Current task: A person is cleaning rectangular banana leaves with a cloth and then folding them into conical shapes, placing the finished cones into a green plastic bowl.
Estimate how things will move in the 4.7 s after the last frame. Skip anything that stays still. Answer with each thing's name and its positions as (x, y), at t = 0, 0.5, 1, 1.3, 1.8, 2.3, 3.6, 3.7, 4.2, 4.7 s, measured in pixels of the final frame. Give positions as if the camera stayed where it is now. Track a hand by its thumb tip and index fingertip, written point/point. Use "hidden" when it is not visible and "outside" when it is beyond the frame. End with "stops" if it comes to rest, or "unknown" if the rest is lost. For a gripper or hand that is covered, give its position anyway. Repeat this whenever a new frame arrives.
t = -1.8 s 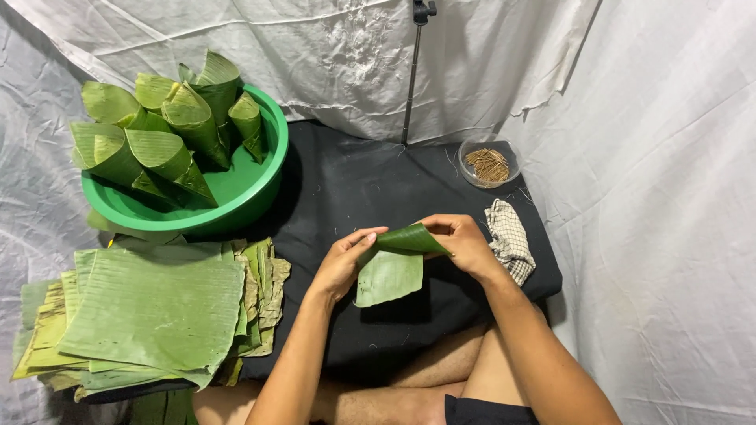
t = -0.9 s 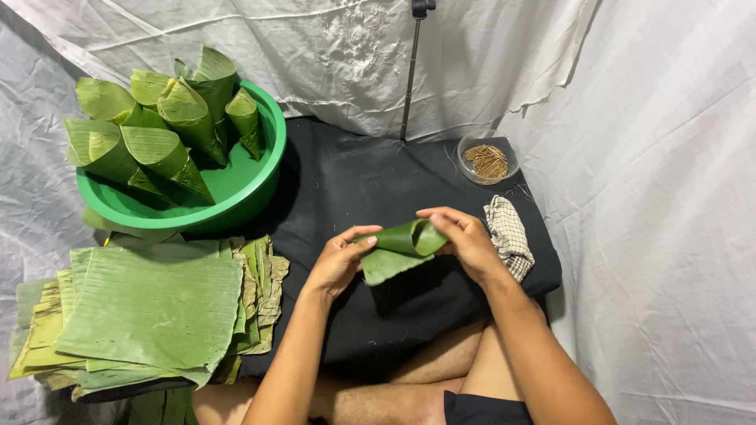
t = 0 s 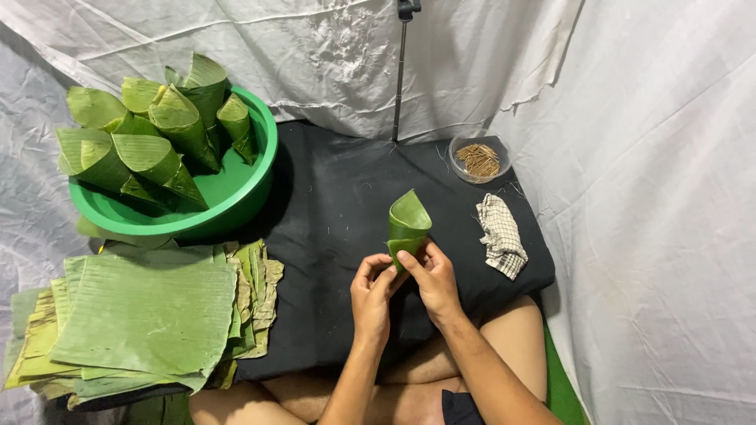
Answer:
banana leaf cone: (408, 230) (394, 237) (395, 250) (402, 249) (431, 230) (454, 192) (453, 193) (449, 196) (388, 234) (381, 241)
small wooden toothpick: hidden hidden hidden hidden hidden hidden (460, 157) (462, 157) (401, 228) (393, 236)
left hand: (398, 268)/(391, 260) (399, 259)/(377, 228) (397, 262)/(395, 247) (401, 260)/(402, 247) (427, 242)/(430, 224) (450, 201)/(453, 187) (449, 202)/(453, 188) (443, 205)/(448, 191) (389, 246)/(389, 226) (388, 251)/(386, 231)
right hand: (399, 258)/(407, 239) (404, 250)/(403, 245) (405, 249)/(403, 236) (416, 255)/(416, 239) (453, 233)/(451, 220) (489, 164)/(489, 159) (464, 160)/(462, 158) (462, 163)/(463, 146) (403, 231)/(403, 226) (395, 238)/(393, 236)

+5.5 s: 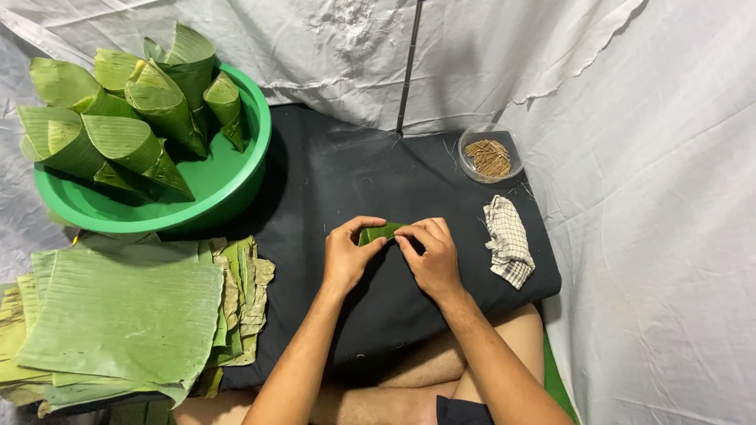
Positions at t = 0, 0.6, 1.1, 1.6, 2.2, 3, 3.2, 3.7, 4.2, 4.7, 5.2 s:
banana leaf cone: (383, 233) (383, 233) (383, 234) (382, 239) (380, 237) (382, 227) (378, 220) (365, 211) (377, 207) stops
left hand: (385, 245)/(385, 223) (383, 244)/(386, 224) (381, 245)/(387, 225) (381, 248)/(387, 225) (381, 248)/(387, 227) (374, 238)/(374, 205) (372, 229)/(354, 194) (372, 226)/(318, 194) (378, 224)/(368, 207) stops
right hand: (397, 236)/(396, 234) (399, 238)/(397, 236) (402, 237)/(395, 236) (401, 236)/(395, 232) (402, 240)/(396, 236) (410, 230)/(405, 222) (416, 226)/(413, 215) (400, 237)/(402, 215) (391, 227)/(394, 218) (394, 224)/(395, 216) (390, 231)/(394, 218)

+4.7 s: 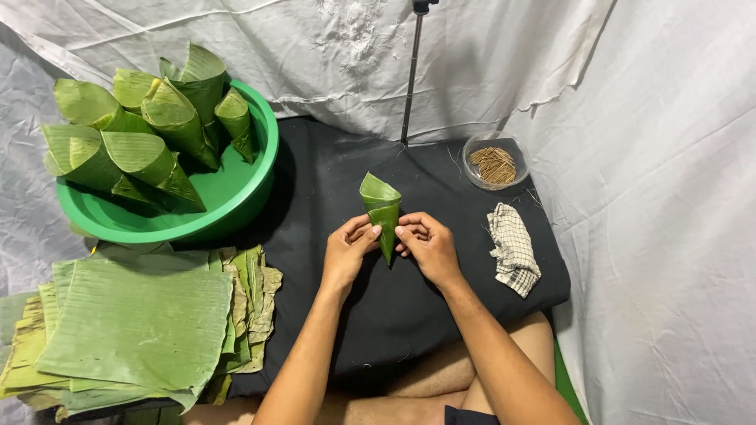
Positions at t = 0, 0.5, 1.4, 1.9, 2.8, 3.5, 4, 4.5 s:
banana leaf cone: (383, 214) (384, 211) (387, 211) (384, 211) (382, 210) (385, 214) (383, 211) (389, 232)
left hand: (381, 228)/(375, 215) (383, 230)/(375, 215) (388, 233)/(378, 214) (392, 236)/(383, 220) stops

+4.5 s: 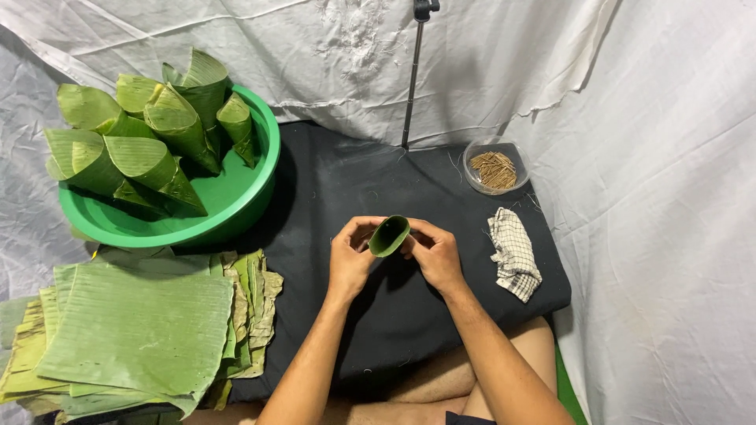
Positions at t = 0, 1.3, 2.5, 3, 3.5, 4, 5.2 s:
banana leaf cone: (389, 236) (386, 211) (413, 232) (393, 224) (393, 218) (387, 213) (394, 211)
left hand: (396, 243)/(385, 223) (394, 238)/(383, 225) (395, 247)/(397, 231) (348, 220)/(351, 212) (344, 217)/(352, 218) (351, 218)/(353, 212) (363, 222)/(363, 213)
right hand: (398, 236)/(396, 225) (400, 235)/(399, 223) (434, 214)/(430, 213) (427, 217)/(424, 212) (431, 218)/(426, 207) (428, 222)/(421, 217) (424, 221)/(422, 219)

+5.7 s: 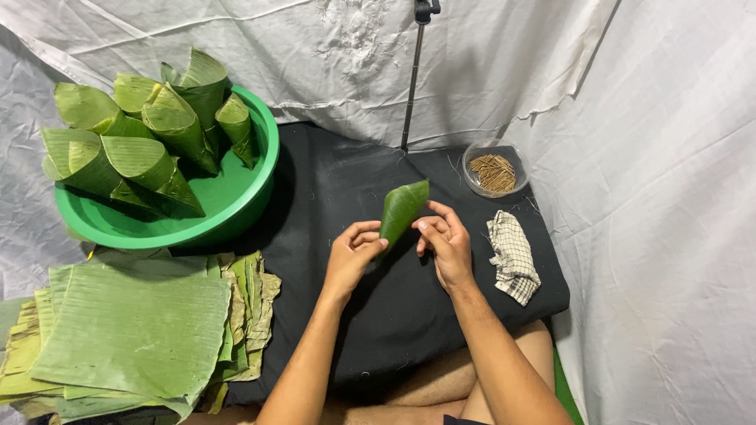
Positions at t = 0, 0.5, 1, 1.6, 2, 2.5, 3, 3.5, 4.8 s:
banana leaf cone: (400, 213) (391, 222) (384, 217) (368, 231) (367, 228) (374, 224) stops
left hand: (384, 244)/(377, 226) (394, 245)/(384, 234) (389, 239)/(381, 231) (379, 231)/(362, 221) (370, 227)/(354, 222) (367, 225)/(358, 210) (362, 226)/(352, 212) (364, 226)/(350, 213) (358, 219)/(341, 214)
right hand: (420, 224)/(427, 205) (404, 231)/(408, 219) (397, 238)/(401, 234) (415, 226)/(407, 222) (420, 222)/(416, 214) stops

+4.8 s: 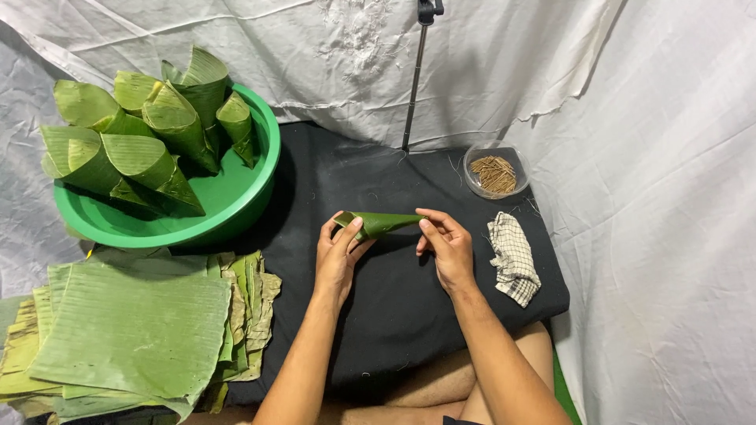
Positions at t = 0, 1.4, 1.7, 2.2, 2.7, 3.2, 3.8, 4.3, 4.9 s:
banana leaf cone: (377, 223) (368, 222) (368, 223) (357, 211) (384, 217) (387, 217) (390, 230) (391, 234) (386, 215)
left hand: (359, 219)/(341, 213) (369, 230)/(350, 212) (375, 235)/(358, 219) (371, 229)/(355, 214) (388, 241)/(378, 225) (386, 241)/(381, 225) (382, 239)/(378, 215) stops
right hand: (421, 222)/(420, 210) (418, 226)/(418, 215) (417, 226)/(415, 217) (391, 254)/(392, 241) (397, 244)/(400, 235) (399, 241)/(403, 234) (403, 240)/(398, 232) stops

